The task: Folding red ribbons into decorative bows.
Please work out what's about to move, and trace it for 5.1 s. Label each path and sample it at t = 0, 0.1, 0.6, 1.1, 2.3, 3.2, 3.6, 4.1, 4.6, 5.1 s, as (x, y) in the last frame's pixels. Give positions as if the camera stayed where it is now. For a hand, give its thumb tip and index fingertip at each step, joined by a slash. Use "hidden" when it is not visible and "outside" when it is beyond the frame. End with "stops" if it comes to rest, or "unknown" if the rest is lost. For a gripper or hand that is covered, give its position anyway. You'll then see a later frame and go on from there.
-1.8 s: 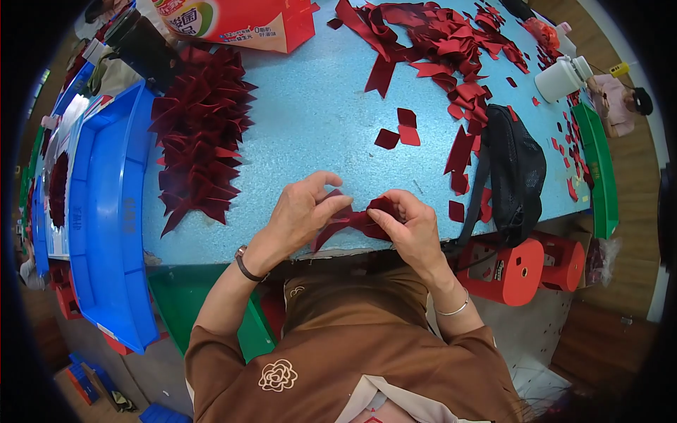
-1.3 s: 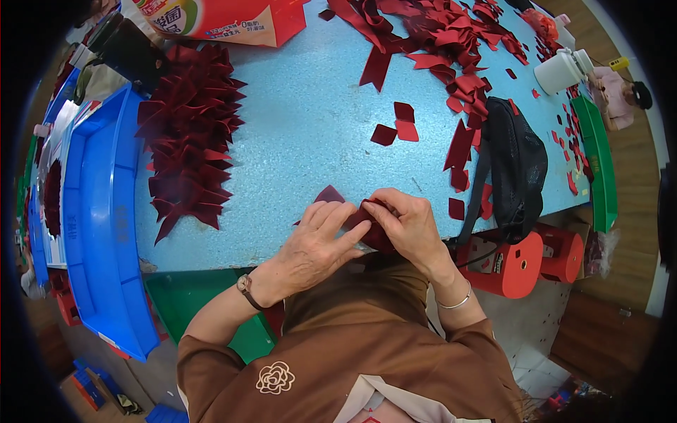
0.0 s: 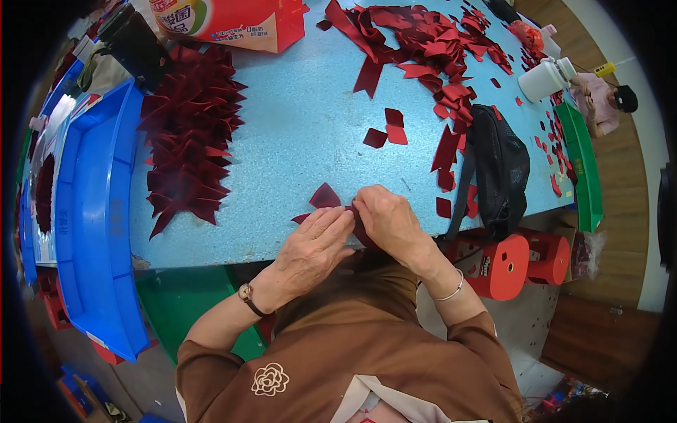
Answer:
dark red ribbon bow: (347, 214) (348, 213) (339, 223) (327, 202) (390, 215) (345, 275) (355, 278) (354, 282) (348, 274) (346, 286)
left hand: (347, 252)/(353, 221) (344, 254)/(351, 225) (339, 267)/(345, 235) (333, 249)/(337, 214) (389, 264)/(402, 229) (347, 324)/(358, 295) (348, 326)/(360, 295) (352, 335)/(364, 306) (345, 320)/(358, 291) (343, 328)/(354, 298)
right hand: (362, 201)/(365, 199) (368, 198)/(372, 196) (323, 201)/(316, 177) (316, 184)/(316, 179) (364, 199)/(362, 188) (308, 234)/(308, 227) (322, 250)/(323, 240) (305, 241)/(303, 229) (311, 246)/(313, 239) (312, 255)/(312, 247)

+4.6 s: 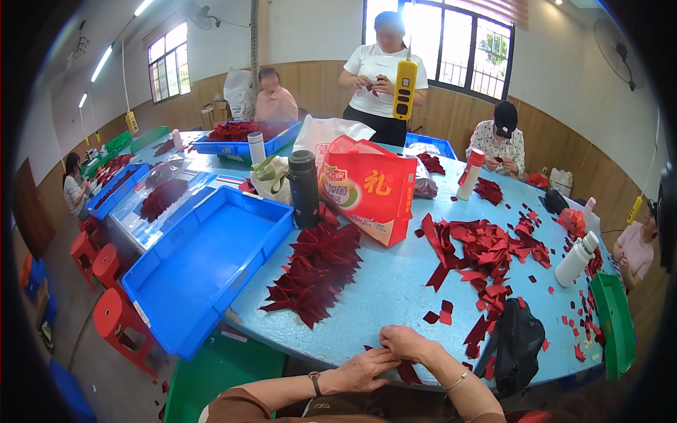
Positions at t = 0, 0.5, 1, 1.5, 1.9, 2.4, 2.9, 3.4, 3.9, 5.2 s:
dark red ribbon bow: (397, 358) (395, 361) (405, 358) (408, 344) (405, 345) (406, 341) (398, 342) (394, 342) (399, 348) (397, 338)
left hand: (386, 381)/(401, 361) (384, 383)/(398, 363) (394, 390)/(407, 371) (401, 368)/(409, 348) (397, 366)/(408, 349) (396, 364)/(407, 345) (388, 365)/(399, 347) (385, 369)/(397, 349) (389, 372)/(401, 352) (385, 334)/(381, 334)
right hand: (383, 342)/(384, 342) (384, 343)/(384, 342) (393, 343)/(395, 344) (429, 339)/(430, 340) (417, 342)/(419, 341) (415, 345)/(416, 344) (405, 341)/(406, 341) (396, 335)/(395, 334) (393, 328)/(393, 326) (399, 341)/(403, 338)

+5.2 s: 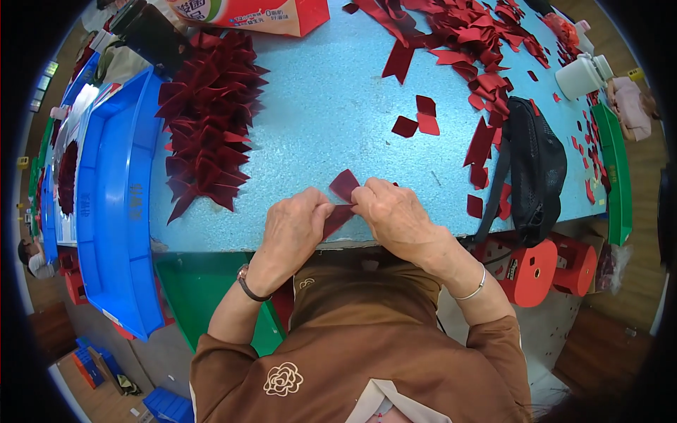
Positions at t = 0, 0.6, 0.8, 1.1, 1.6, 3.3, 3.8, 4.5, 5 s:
dark red ribbon bow: (352, 204) (360, 217) (367, 222) (358, 216) (333, 243) (338, 232) (337, 229) (344, 234) (358, 226)
left hand: (327, 203)/(322, 203) (291, 205)/(285, 205) (330, 228)/(329, 222) (341, 231)/(341, 227) (265, 251)/(263, 252) (316, 233)/(304, 233) (308, 228)/(297, 221) (311, 232)/(300, 232) (357, 247)/(356, 241)
right hand: (357, 208)/(363, 202) (367, 218)/(374, 216) (372, 221)/(379, 219) (364, 226)/(369, 223) (340, 246)/(341, 241) (344, 236)/(347, 231) (346, 233)/(347, 226) (351, 238)/(353, 231) (367, 235)/(368, 228)

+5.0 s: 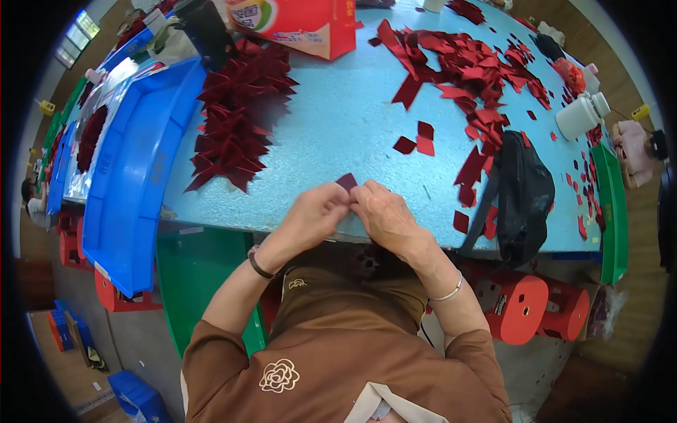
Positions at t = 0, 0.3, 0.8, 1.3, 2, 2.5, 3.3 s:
dark red ribbon bow: (349, 194) (367, 199) (377, 192) (366, 196) (361, 195) (349, 201) (349, 186)
left hand: (345, 208)/(345, 204) (336, 198)/(336, 192) (374, 199)/(381, 194) (368, 201)/(372, 196) (358, 200)/(364, 193) (311, 234)/(313, 228) (343, 217)/(351, 193)
right hand: (356, 205)/(358, 198) (376, 193)/(373, 187) (398, 212)/(401, 208) (380, 245)/(387, 245) (390, 165)/(392, 172) (378, 193)/(374, 173) (386, 189)/(380, 180)

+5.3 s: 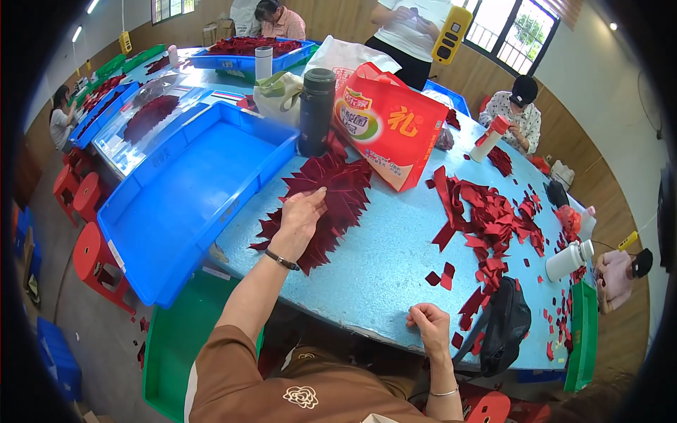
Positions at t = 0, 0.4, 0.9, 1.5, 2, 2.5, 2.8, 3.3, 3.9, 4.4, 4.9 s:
left hand: (323, 187)/(320, 188) (321, 188)/(318, 182) (321, 188)/(318, 181) (322, 194)/(321, 187) (325, 201)/(324, 191) (320, 193)/(325, 188) (323, 190)/(329, 186) (352, 190)/(356, 187) (495, 252)/(495, 246) (518, 250)/(518, 248) (511, 273)/(505, 281)
right hand: (413, 309)/(410, 310) (410, 305)/(407, 307) (408, 303)/(405, 305) (410, 301)/(408, 303) (412, 299)/(410, 301) (415, 295)/(412, 297) (423, 295)/(419, 298) (442, 297)/(439, 299) (470, 298)/(466, 298) (475, 304)/(472, 304) (488, 314)/(472, 313)

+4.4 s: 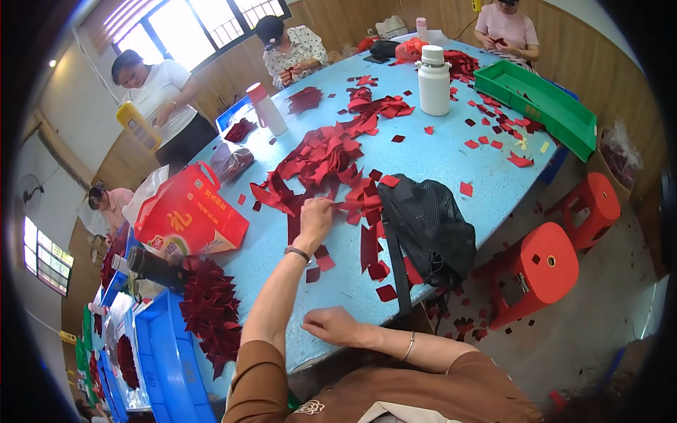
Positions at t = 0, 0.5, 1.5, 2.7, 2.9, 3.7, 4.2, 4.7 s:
long red ribbon strip: (358, 203) (323, 250) (355, 338) (339, 381) (349, 369) (365, 381) (336, 356) (337, 359)
left hand: (329, 207)/(331, 202) (275, 293)/(282, 302) outside (297, 422)/outside (308, 421)/(316, 421) (311, 419)/(308, 397) (292, 385)/(296, 397) (290, 402)/(296, 397)
right hand: (304, 327)/(308, 324) (308, 334)/(303, 339) (348, 318)/(337, 329) outside/(295, 412) (330, 406)/(320, 404) (334, 414)/(342, 417) (347, 382)/(338, 382) (352, 385)/(346, 385)

